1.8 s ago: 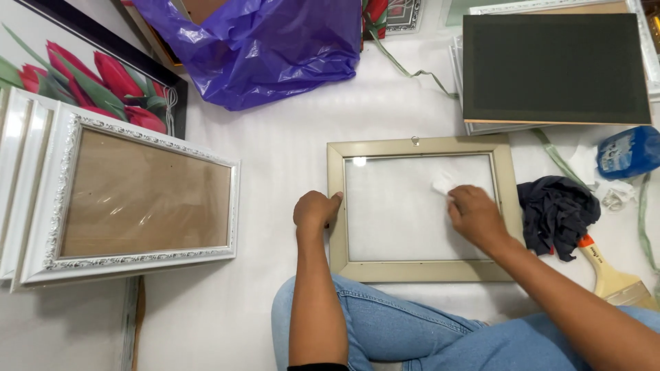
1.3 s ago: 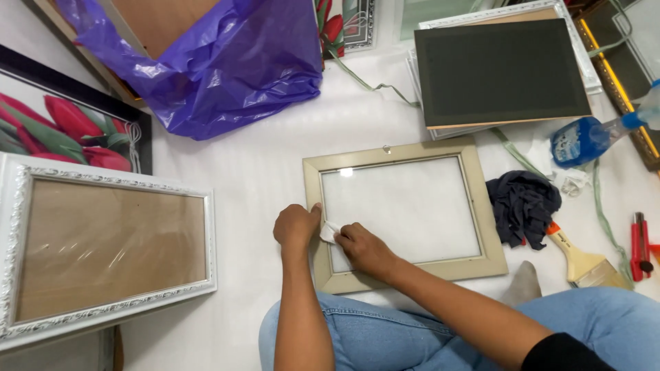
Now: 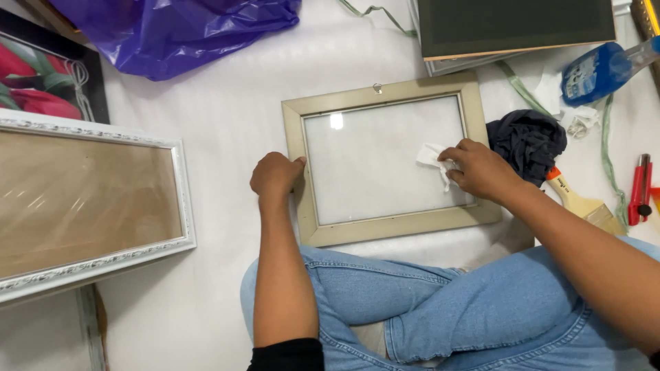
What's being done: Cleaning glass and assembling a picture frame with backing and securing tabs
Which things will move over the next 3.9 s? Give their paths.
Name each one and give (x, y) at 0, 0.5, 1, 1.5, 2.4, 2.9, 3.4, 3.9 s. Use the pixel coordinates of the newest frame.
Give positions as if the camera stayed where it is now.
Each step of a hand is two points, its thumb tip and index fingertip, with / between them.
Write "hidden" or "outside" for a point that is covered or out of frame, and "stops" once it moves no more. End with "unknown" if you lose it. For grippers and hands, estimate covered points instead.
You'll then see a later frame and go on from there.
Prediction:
left hand: (299, 161)/(287, 175) (408, 207)/(389, 133) (421, 210)/(408, 139) (375, 193)/(335, 117) (285, 194)/(276, 132) (346, 225)/(311, 151) (338, 178)/(298, 135) (317, 218)/(277, 146)
right hand: (452, 175)/(445, 160) (444, 167)/(437, 159) stops

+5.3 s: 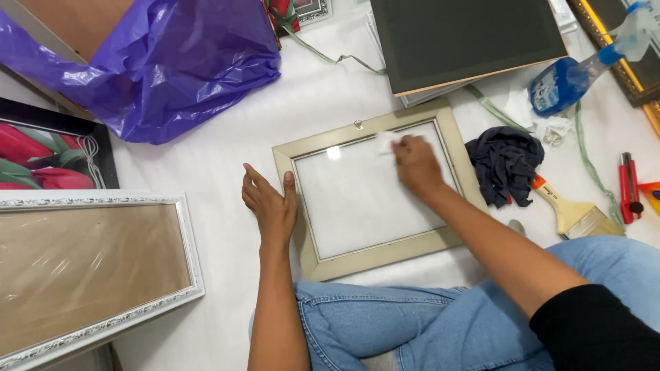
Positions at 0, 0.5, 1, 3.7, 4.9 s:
white tissue: (388, 142) (477, 176) (473, 182) stops
white paper sheet: hidden outside outside (423, 167) (367, 186)
left hand: (291, 172)/(247, 167) (307, 176)/(267, 156) (398, 202)/(379, 170) (287, 228)/(299, 210) (301, 220)/(287, 192)
right hand: (391, 147)/(399, 151) (511, 193)/(505, 190) outside unknown

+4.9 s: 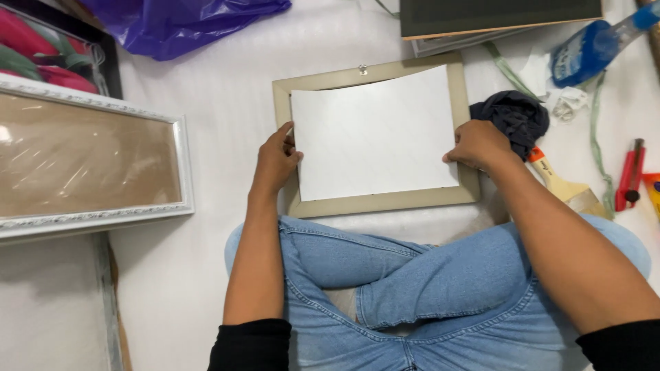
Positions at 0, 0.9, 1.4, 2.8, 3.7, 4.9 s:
white paper sheet: (374, 137) (376, 138) (374, 142) (380, 142) (378, 147) (442, 138)
black backing sheet: (500, 14) (500, 14) (500, 14) outside outside (355, 125)
left hand: (300, 156)/(290, 126) (311, 163)/(296, 133) (314, 165)/(298, 132) (317, 144)/(303, 109) (324, 137)/(277, 94) (286, 138)/(289, 132)
right hand: (450, 160)/(459, 154) (444, 167)/(446, 108) (438, 166)/(439, 104) (475, 28)/(465, 27) outside (426, 114)/(441, 119)

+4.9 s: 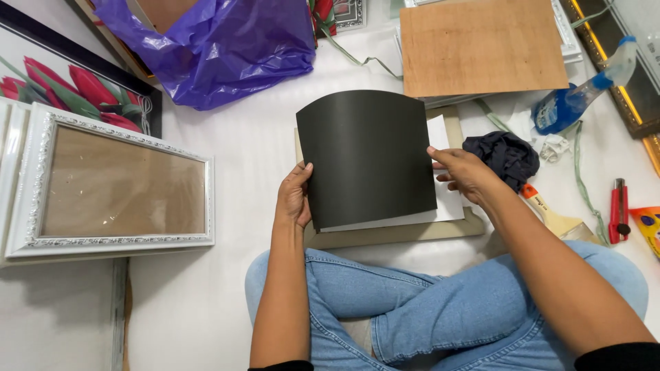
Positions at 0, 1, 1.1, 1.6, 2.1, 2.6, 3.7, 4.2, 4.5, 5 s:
black backing sheet: (367, 160) (385, 174) (385, 173) (385, 173) (382, 171) (384, 149) (385, 172) (406, 167) (424, 154) (433, 189)
plywood backing board: (482, 46) (482, 46) (482, 46) (482, 46) (482, 46) (482, 46) (482, 46) (482, 46) (482, 46) (499, 35)
left hand: (311, 165)/(313, 161) (313, 186)/(308, 174) (314, 186)/(307, 173) (320, 189)/(312, 172) (326, 192)/(321, 160) (348, 198)/(329, 153) (326, 221)/(317, 178) (337, 210)/(320, 175) (343, 200)/(325, 166) (351, 184)/(325, 148)
right hand: (429, 149)/(441, 155) (445, 172)/(453, 161) (444, 173)/(452, 160) (441, 175)/(454, 153) (431, 184)/(440, 154) (434, 195)/(432, 141) (454, 206)/(439, 158) (436, 188)/(442, 158) (476, 98)/(481, 108) (507, 74)/(506, 80)

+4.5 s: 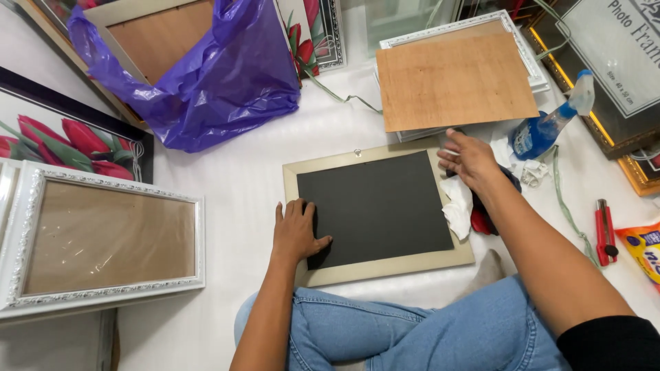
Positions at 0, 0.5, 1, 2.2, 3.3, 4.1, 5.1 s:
black backing sheet: (373, 209) (361, 258) stops
plywood backing board: (456, 82) (460, 77) (365, 130) (378, 189) (350, 185) (366, 209) (368, 209)
left hand: (328, 237)/(310, 205) (334, 222)/(307, 188) (292, 198)/(284, 185) (297, 207)/(296, 201) (286, 206)/(274, 197) (301, 226)/(292, 214) (302, 225)/(295, 214)
right hand: (450, 132)/(459, 140) (478, 108)/(478, 113) (409, 183)/(406, 185) (465, 155)/(450, 126) (435, 187)/(435, 183) (433, 212)/(438, 203) (424, 209)/(435, 191)

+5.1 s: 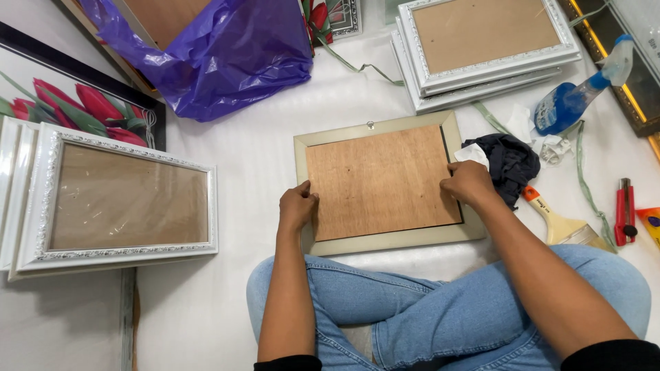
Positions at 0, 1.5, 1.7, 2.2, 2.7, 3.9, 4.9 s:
white tissue: (471, 156) (471, 156) (471, 156) (471, 156) (471, 156) (468, 168) (538, 158)
dark cloth rag: (507, 164) (507, 164) (507, 164) (507, 164) (507, 164) (511, 179) (505, 162)
left hand: (315, 197)/(307, 186) (321, 201)/(313, 189) (315, 198)/(303, 187) (321, 201)/(301, 179) (327, 203)/(303, 180) (418, 192)/(401, 162) (320, 212)/(288, 187)
right hand: (439, 184)/(452, 167) (447, 177)/(459, 164) (446, 182)/(456, 168) (450, 186)/(454, 176) (449, 180)/(453, 170) (484, 158)/(487, 147) (461, 195)/(452, 181)

